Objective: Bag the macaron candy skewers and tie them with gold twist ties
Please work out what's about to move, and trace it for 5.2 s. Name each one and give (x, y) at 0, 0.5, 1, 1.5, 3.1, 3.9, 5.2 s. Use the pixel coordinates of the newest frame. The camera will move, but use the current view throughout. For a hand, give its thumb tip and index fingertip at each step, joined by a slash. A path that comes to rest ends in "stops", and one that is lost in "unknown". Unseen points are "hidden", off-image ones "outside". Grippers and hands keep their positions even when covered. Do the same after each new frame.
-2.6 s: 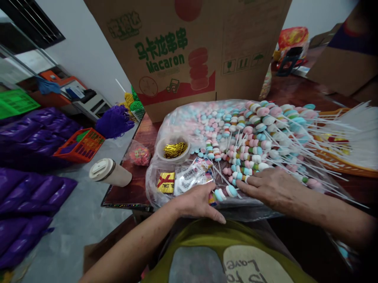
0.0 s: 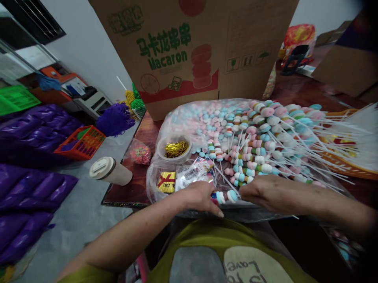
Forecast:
pastel macaron candy skewer: (228, 197) (224, 194) (222, 198) (226, 194) (232, 205) (230, 190) (220, 182)
clear printed candy bag: (213, 198) (216, 195) (206, 201) (209, 193) (221, 206) (214, 195) (207, 188)
left hand: (223, 217)/(214, 202) (225, 205)/(219, 194) (208, 220)/(213, 208) (209, 195)/(204, 189) (243, 231)/(225, 219) (217, 208)/(214, 198) (209, 195)/(211, 187)
right hand: (247, 197)/(256, 204) (250, 197)/(244, 202) (251, 192)/(237, 194) (265, 195)/(252, 202) (254, 196)/(248, 198) (251, 189)/(265, 197) (247, 174)/(242, 178)

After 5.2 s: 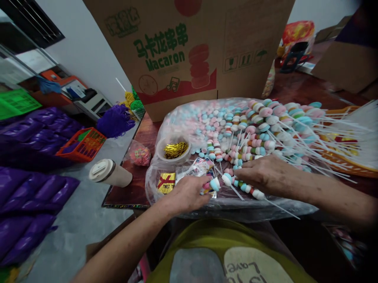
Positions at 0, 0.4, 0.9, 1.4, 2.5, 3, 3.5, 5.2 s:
pastel macaron candy skewer: (220, 182) (226, 189) (224, 189) (223, 191) (226, 186) (228, 191) (231, 195) (219, 197)
clear printed candy bag: (207, 189) (212, 205) (210, 193) (213, 194) (211, 190) (213, 195) (213, 201) hidden
left hand: (208, 196)/(211, 188) (213, 224)/(217, 213) (216, 206)/(222, 196) (222, 209)/(219, 199) (220, 195)/(213, 191) (229, 210)/(219, 189) (228, 220)/(227, 201) unknown
right hand: (246, 175)/(242, 179) (251, 173)/(238, 176) (249, 184)/(241, 188) (252, 186)/(251, 193) (264, 185)/(253, 188) unknown

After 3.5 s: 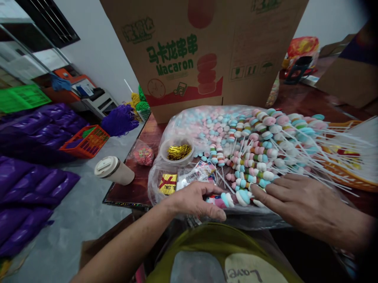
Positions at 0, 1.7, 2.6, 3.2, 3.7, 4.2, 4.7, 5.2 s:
pastel macaron candy skewer: (233, 199) (221, 200) (208, 198) (193, 191) (185, 194) (175, 207) (182, 203) (159, 190)
clear printed candy bag: (215, 203) hidden (207, 199) (193, 191) (185, 194) (174, 209) (181, 204) (159, 190)
right hand: (274, 195)/(253, 193) (243, 195)/(236, 198) (223, 192)/(222, 198) (204, 185)/(190, 166) (187, 185)/(193, 194) (190, 181)/(183, 178) (184, 197)/(188, 204) (175, 151)/(177, 148)

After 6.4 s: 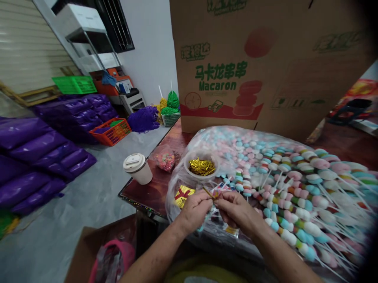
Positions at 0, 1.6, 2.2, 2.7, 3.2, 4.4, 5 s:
pastel macaron candy skewer: (207, 215) (209, 195) hidden hidden hidden hidden hidden
clear printed candy bag: (206, 218) (210, 190) hidden hidden hidden hidden hidden
gold twist tie: (210, 194) (210, 206) hidden hidden hidden hidden hidden
clear printed candy bag: hidden hidden (233, 201) (227, 200) (226, 201) stops
left hand: (212, 202)/(213, 211) (216, 211)/(219, 209) (240, 213)/(235, 210) (221, 192)/(218, 189) (222, 193)/(221, 193) (214, 202)/(218, 204) (213, 198)/(216, 203)
right hand: (212, 202)/(221, 210) (210, 211)/(216, 226) unknown

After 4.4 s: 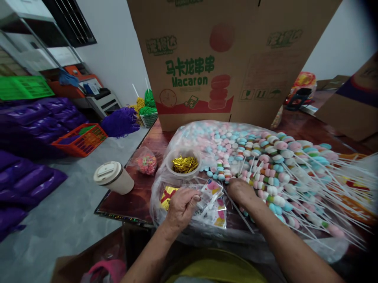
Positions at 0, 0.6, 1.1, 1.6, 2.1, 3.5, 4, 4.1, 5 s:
pastel macaron candy skewer: hidden hidden (239, 206) (239, 218) (237, 223) (229, 226) (228, 219) (226, 219) (222, 228)
clear printed candy bag: (207, 197) (205, 198) (215, 193) (223, 223) (228, 228) (218, 231) (223, 220) (223, 219) (222, 228)
left hand: (197, 198)/(201, 199) (194, 195)/(198, 199) (214, 201)/(212, 205) (240, 253)/(227, 241) (244, 265)/(230, 242) (244, 259)/(246, 227) (221, 247)/(217, 233) (224, 239)/(219, 225) (242, 262)/(230, 236)

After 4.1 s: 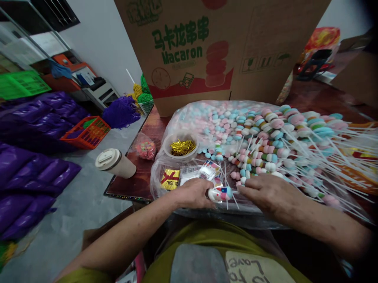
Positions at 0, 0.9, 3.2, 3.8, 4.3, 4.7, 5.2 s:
pastel macaron candy skewer: (220, 194) (215, 202) (162, 188) (161, 193) (156, 199) (160, 197) (177, 188)
clear printed candy bag: (217, 194) (214, 202) (162, 188) (161, 193) (156, 200) (160, 199) (177, 189)
gold twist tie: hidden hidden hidden hidden hidden (181, 141) (181, 168)
left hand: (217, 211)/(214, 200) (229, 228)/(222, 208) (171, 184)/(174, 190) (162, 175)/(169, 180) (158, 181)/(162, 186) (162, 179)/(165, 184) unknown
right hand: (248, 189)/(241, 194) (234, 199)/(229, 203) (174, 149)/(179, 152) (181, 145)/(184, 143) (176, 144)/(178, 142) (179, 145)/(182, 143) (182, 167)/(185, 171)

